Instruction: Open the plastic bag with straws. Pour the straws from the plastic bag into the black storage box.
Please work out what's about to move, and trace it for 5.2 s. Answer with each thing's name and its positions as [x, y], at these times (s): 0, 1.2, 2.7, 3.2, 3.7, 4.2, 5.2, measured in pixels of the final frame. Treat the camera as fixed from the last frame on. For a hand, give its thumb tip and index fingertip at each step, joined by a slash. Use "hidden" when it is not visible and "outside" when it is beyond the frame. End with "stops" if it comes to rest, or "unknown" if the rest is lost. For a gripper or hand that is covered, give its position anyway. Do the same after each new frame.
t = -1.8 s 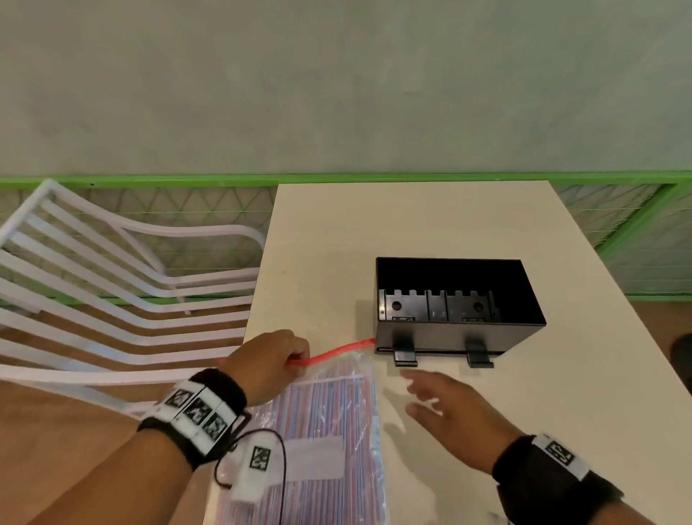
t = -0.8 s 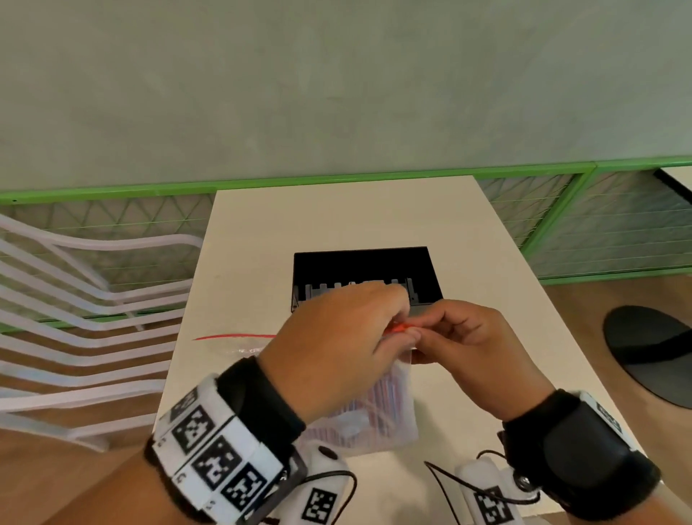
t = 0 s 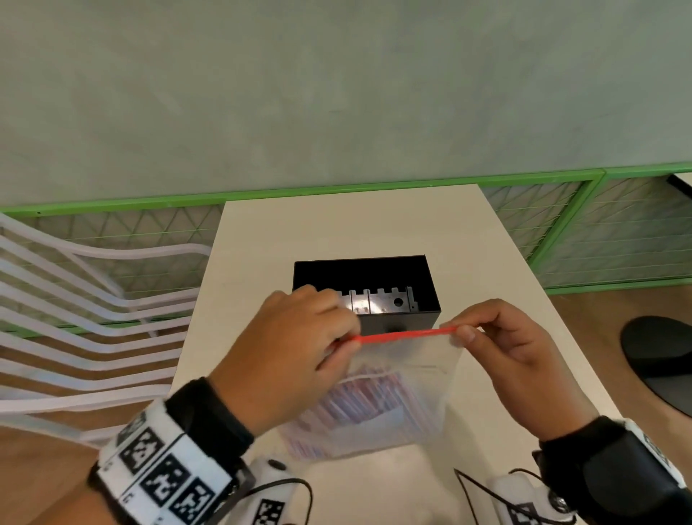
clear plastic zip bag with red seal: [373, 395] [350, 366] [342, 370] [332, 367] [318, 370] [316, 331] [311, 284]
bundle of striped straws: [357, 411] [333, 373] [336, 371] [332, 361] [321, 356] [320, 321] [318, 285]
left hand: [357, 342]/[351, 351] [299, 396]/[278, 337] [294, 310]/[321, 303] [302, 324]/[335, 308] [294, 316]/[278, 282] [334, 323]/[330, 263] [305, 289]/[328, 280]
right hand: [464, 331]/[457, 330] [400, 357]/[382, 361] [334, 339]/[322, 333] [328, 312]/[320, 301] [307, 319]/[305, 302] [331, 290]/[299, 285] [338, 251]/[289, 269]

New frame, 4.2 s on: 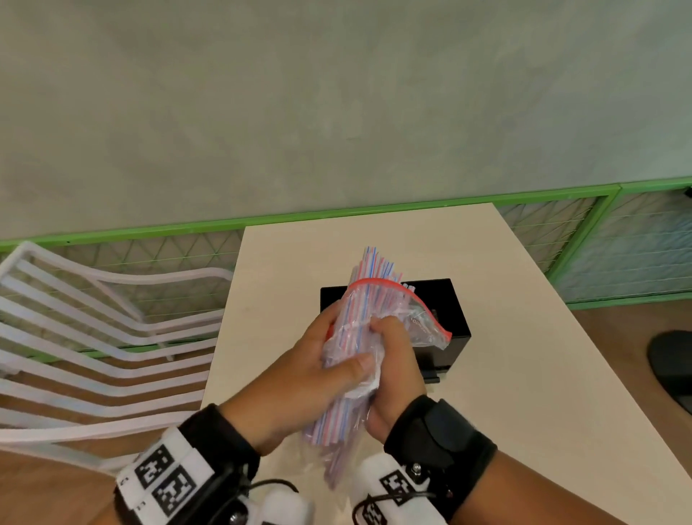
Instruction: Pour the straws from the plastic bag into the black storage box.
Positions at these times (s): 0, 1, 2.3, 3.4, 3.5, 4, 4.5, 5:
clear plastic zip bag with red seal: [355, 363] [343, 313] [369, 310] [304, 316] [297, 315] [235, 336] [195, 362] [240, 449]
bundle of striped straws: [351, 349] [345, 313] [383, 314] [395, 317] [392, 317] [383, 317] stops
left hand: [376, 356]/[368, 295] [340, 319]/[359, 308] [367, 297]/[371, 287] [319, 283]/[325, 273] [308, 293]/[319, 277] [242, 298]/[277, 270] [164, 362]/[178, 262] [238, 439]/[196, 418]
right hand: [366, 320]/[332, 314] [370, 280]/[321, 298] [390, 281]/[358, 299] [344, 293]/[304, 311] [335, 293]/[297, 314] [281, 312]/[242, 341] [250, 381]/[255, 361] [347, 430]/[338, 409]

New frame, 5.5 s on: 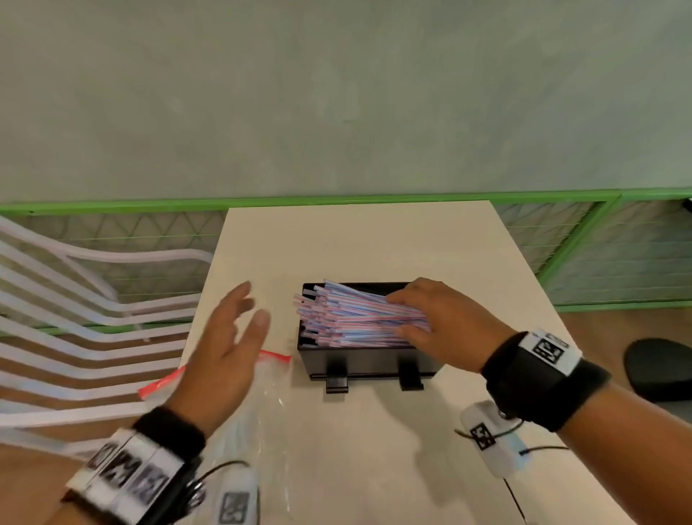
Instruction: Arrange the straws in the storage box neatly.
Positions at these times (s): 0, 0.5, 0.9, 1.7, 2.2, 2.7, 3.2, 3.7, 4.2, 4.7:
left hand: [263, 310]/[254, 278] [336, 303]/[315, 272] [328, 296]/[313, 271] [313, 290]/[309, 265] [314, 290]/[314, 270] [329, 297]/[319, 272] [330, 295]/[320, 271] [323, 292]/[320, 269] [324, 298]/[321, 274] [337, 306]/[326, 273]
right hand: [399, 326]/[385, 297] [374, 345]/[361, 302] [364, 344]/[352, 302] [372, 331]/[343, 293] [356, 345]/[340, 305] [356, 345]/[356, 315] [359, 338]/[360, 317] [358, 340]/[352, 315] [369, 328]/[351, 305] [359, 336]/[339, 293]

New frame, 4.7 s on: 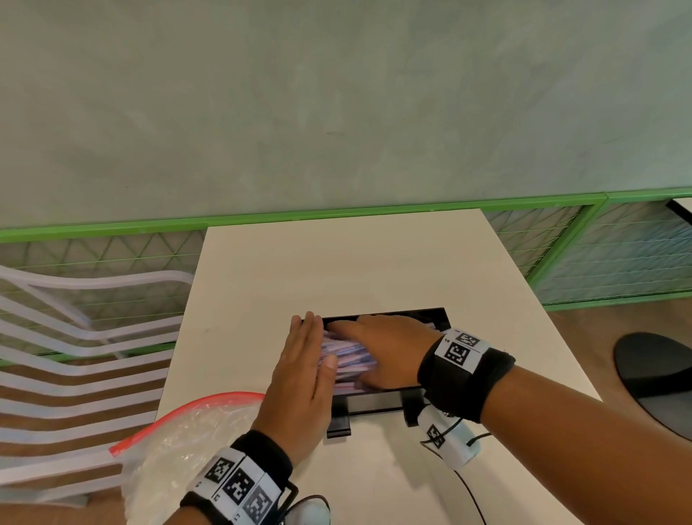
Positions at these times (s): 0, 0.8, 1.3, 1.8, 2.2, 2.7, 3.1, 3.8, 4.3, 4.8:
bundle of striped straws: [353, 360] [353, 365] [354, 358] [358, 358] [363, 360] [370, 359] [368, 358] [376, 358] [385, 358] [385, 357]
left hand: [331, 353]/[317, 312] [331, 361]/[318, 314] [331, 360]/[317, 314] [326, 364]/[335, 341] [329, 372]/[334, 366] [354, 375]/[350, 382] [372, 391]/[360, 381] [364, 363]/[354, 365] [363, 365]/[352, 340] [380, 372]/[369, 350]
right hand: [355, 378]/[331, 330] [364, 376]/[322, 328] [359, 362]/[343, 317] [384, 372]/[375, 360] [388, 367]/[381, 339] [393, 384]/[384, 345] [393, 385]/[372, 338] [399, 343]/[385, 337] [453, 331]/[438, 310] [439, 339]/[437, 327]

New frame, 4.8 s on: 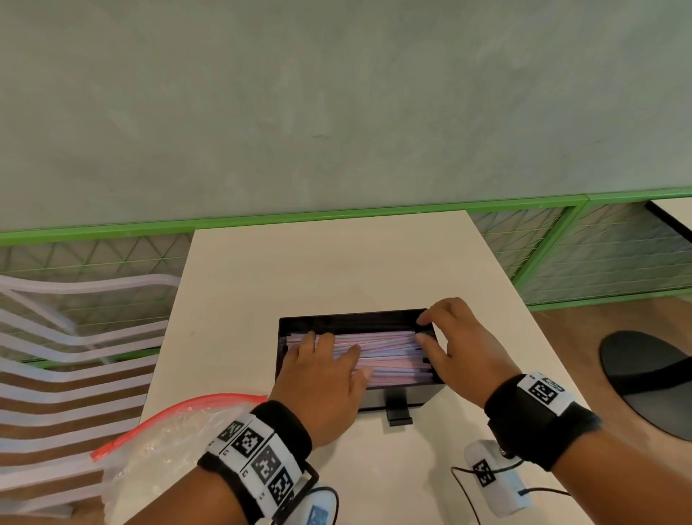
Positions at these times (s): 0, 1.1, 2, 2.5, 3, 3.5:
clear plastic zip bag with red seal: [160, 458] [160, 458] [160, 458] [160, 458] [160, 458] [190, 489]
bundle of striped straws: [368, 356] [355, 350] [353, 354] [355, 353] [345, 357] [352, 360]
left hand: [362, 370]/[353, 350] [354, 374]/[336, 383] [315, 349]/[324, 340] [339, 356]/[336, 347] [166, 447]/[148, 425] [158, 490]/[126, 522]
right hand: [420, 337]/[419, 325] [373, 397]/[378, 390] [370, 404]/[366, 355] [373, 400]/[366, 347] [363, 409]/[346, 353] [340, 498]/[325, 471]

